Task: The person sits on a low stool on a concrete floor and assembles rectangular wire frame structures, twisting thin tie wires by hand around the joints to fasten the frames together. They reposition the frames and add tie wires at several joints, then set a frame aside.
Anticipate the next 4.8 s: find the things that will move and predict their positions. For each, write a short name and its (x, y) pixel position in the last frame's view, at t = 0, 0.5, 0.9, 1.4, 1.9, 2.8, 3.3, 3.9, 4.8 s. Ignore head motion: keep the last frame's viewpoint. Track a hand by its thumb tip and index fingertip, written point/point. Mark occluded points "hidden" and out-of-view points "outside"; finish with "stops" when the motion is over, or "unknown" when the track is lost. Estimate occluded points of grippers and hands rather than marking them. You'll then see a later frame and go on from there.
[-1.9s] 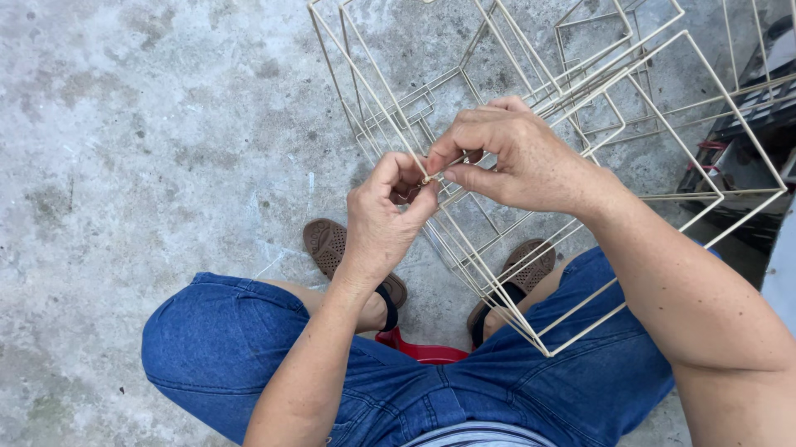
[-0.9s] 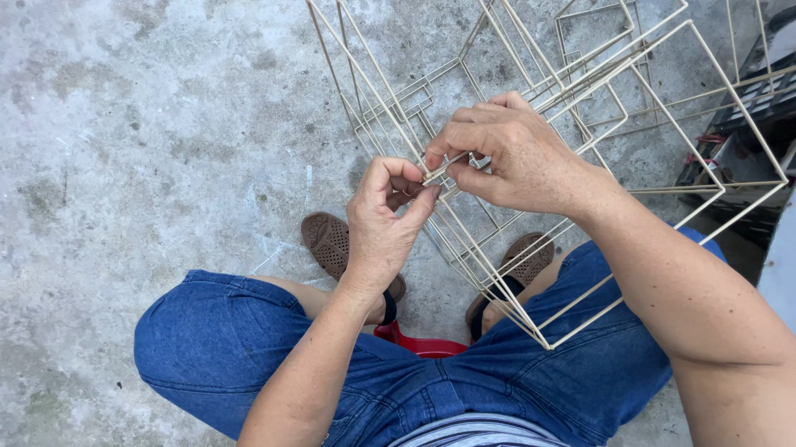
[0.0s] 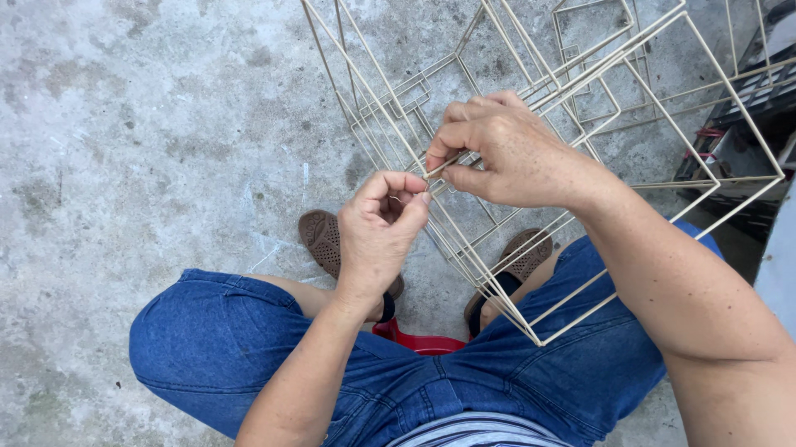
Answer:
thin tie wire: (428, 186) (423, 189) (415, 188) (412, 183) (423, 188) (428, 181) (428, 179) (438, 173) (438, 159)
left hand: (426, 196)/(423, 188) (424, 202)/(421, 192) (415, 205)/(405, 192) (404, 198)/(397, 186) (418, 197)/(414, 185) (430, 190)/(411, 188) (411, 185)/(407, 179) (418, 187)/(424, 183) (429, 188)/(424, 184)
right hand: (445, 177)/(438, 170) (436, 184)/(430, 173) (429, 188)/(433, 171) (454, 200)/(435, 180) (447, 216)/(427, 202) (433, 187)/(440, 173) (438, 187)/(438, 172) (444, 174)/(446, 160) (442, 154)/(445, 146)

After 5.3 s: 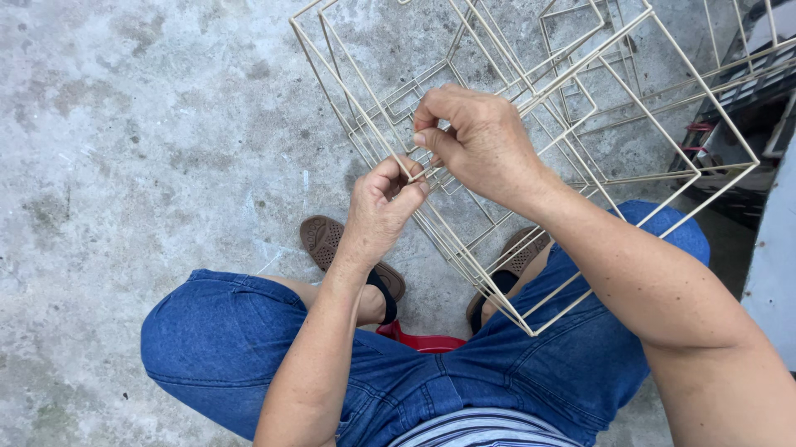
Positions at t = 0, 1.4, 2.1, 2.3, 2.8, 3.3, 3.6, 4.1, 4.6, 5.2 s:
cream double-box wire frame: (507, 129) (511, 128) (512, 128) (514, 126) (515, 129) (529, 121) (491, 127) (436, 133) (441, 139) (472, 143)
left hand: (423, 186)/(419, 185) (437, 184)/(424, 182) (446, 176)/(441, 178) (442, 165)/(435, 164) (415, 159)/(395, 142) (464, 200)/(469, 181) (407, 190)/(403, 154) (332, 165)/(327, 147) (340, 145)/(338, 131) (333, 147)/(341, 147)
right hand: (416, 133)/(422, 131) (427, 118)/(432, 122) (417, 140)/(421, 140) (421, 140)/(414, 141) (427, 160)/(417, 146) (414, 138)/(409, 129) outside outside outside (607, 145)/(595, 129)

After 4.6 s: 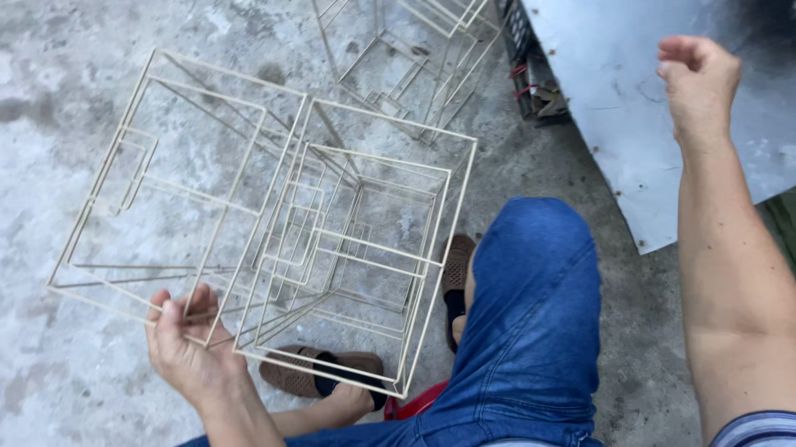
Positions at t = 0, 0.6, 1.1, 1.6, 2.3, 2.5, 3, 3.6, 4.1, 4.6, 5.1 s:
cream double-box wire frame: (280, 223) (273, 224) (274, 227) (200, 274) (141, 288) (135, 281) (219, 222) (258, 243) (244, 233) (230, 239) (274, 254)
left hand: (167, 305)/(163, 291) (141, 320)/(155, 313) (121, 324)/(141, 310) (36, 418)/(67, 395) outside/(82, 438) (62, 443)/(96, 421) (250, 346)/(259, 339) (348, 369)/(357, 338) (243, 247)/(224, 232) (188, 258)/(192, 258) (248, 271)/(251, 271)
right hand: (657, 50)/(650, 25) (399, 136)/(385, 127) (409, 106)/(398, 111) (344, 145)/(332, 148) (307, 155)/(282, 153) (307, 165)/(286, 160) (342, 267)/(324, 262) (406, 281)/(397, 273) (285, 221)/(263, 198) (282, 199)/(284, 192) (317, 213)/(316, 208)

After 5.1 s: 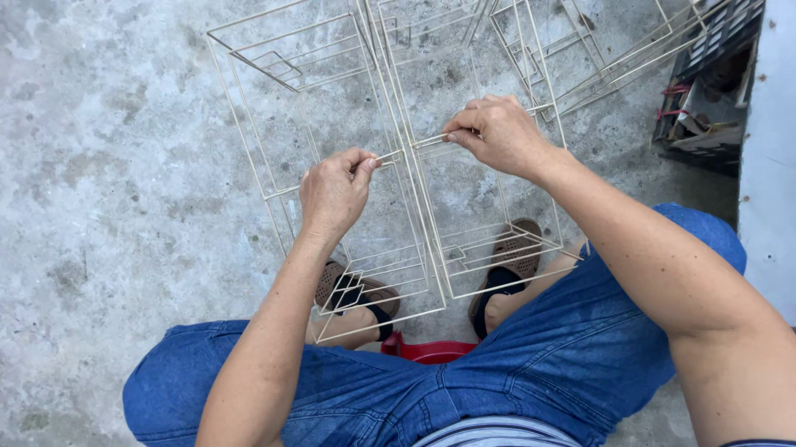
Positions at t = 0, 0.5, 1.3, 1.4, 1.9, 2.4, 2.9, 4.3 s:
cream double-box wire frame: (398, 155) (377, 156) (354, 156) stops
thin tie wire: hidden hidden (429, 167) (432, 181) (404, 186) stops
left hand: (375, 159)/(372, 160) (366, 193)/(365, 180) (394, 184)/(386, 176) stops
right hand: (450, 137)/(450, 133) (437, 161)/(435, 158) (448, 166)/(448, 157) (444, 183)/(445, 174) (410, 186)/(415, 186) (416, 195)/(421, 183) (414, 185)/(406, 184) (410, 194)/(412, 180)

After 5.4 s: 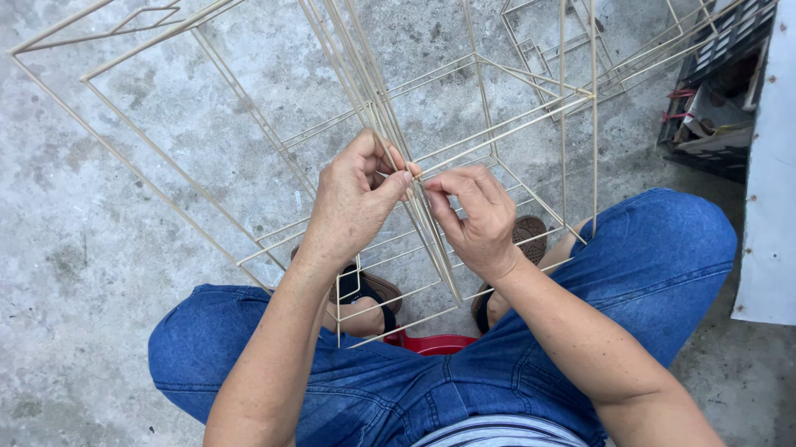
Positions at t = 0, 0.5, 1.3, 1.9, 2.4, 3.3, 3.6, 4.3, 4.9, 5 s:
cream double-box wire frame: (367, 149) (367, 150) (370, 151) (374, 148) (375, 147) (402, 143) (412, 132) (411, 129) (420, 126) (418, 126)
thin tie wire: (418, 181) (415, 179) (408, 175) (417, 164) (409, 157) (404, 140) (415, 130) (413, 122) hidden hidden
left hand: (406, 172)/(400, 164) (407, 168)/(399, 164) (399, 177)/(400, 162) (404, 181)/(406, 164) (404, 177)/(406, 164) (403, 138)/(391, 117) (415, 121)/(400, 104) (412, 122)/(409, 92) (404, 127)/(407, 114) (393, 127)/(395, 112)
right hand: (431, 187)/(436, 180) (425, 182)/(430, 173) (425, 177)/(416, 181) (430, 165)/(434, 160) (417, 146)/(424, 141) (410, 132)/(407, 131) (420, 123)/(417, 108) (425, 117)/(415, 102) stops

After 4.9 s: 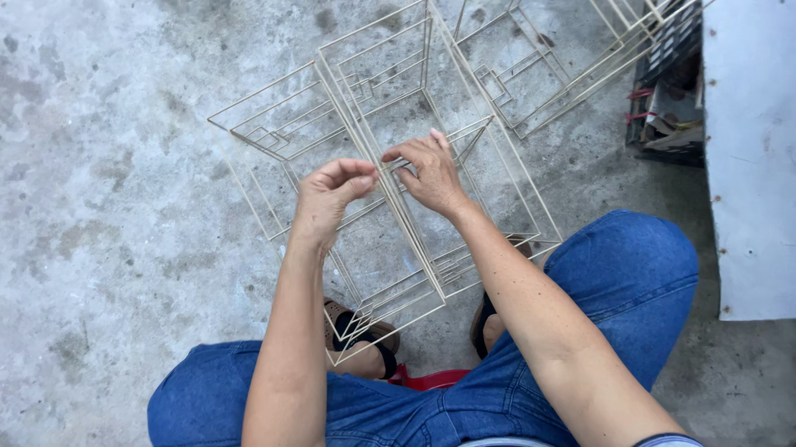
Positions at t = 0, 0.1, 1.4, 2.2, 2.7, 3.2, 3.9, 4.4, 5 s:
cream double-box wire frame: (383, 171) (381, 173) (384, 178) (341, 143) (373, 140) (366, 154) (374, 162) (369, 177) (371, 179)
thin tie wire: hidden hidden hidden hidden hidden hidden (404, 247) (433, 253) (365, 263)
left hand: (367, 176)/(368, 164) (357, 177)/(358, 163) (377, 109)/(341, 108) (359, 140)/(370, 139) (413, 218)/(420, 204) (398, 251)/(389, 219) (399, 247)/(391, 236) (372, 269)/(365, 258) (367, 263)/(363, 252)
right hand: (390, 164)/(376, 153) (390, 164)/(375, 150) (767, 93)/(761, 83) (614, 91)/(605, 74) outside unknown

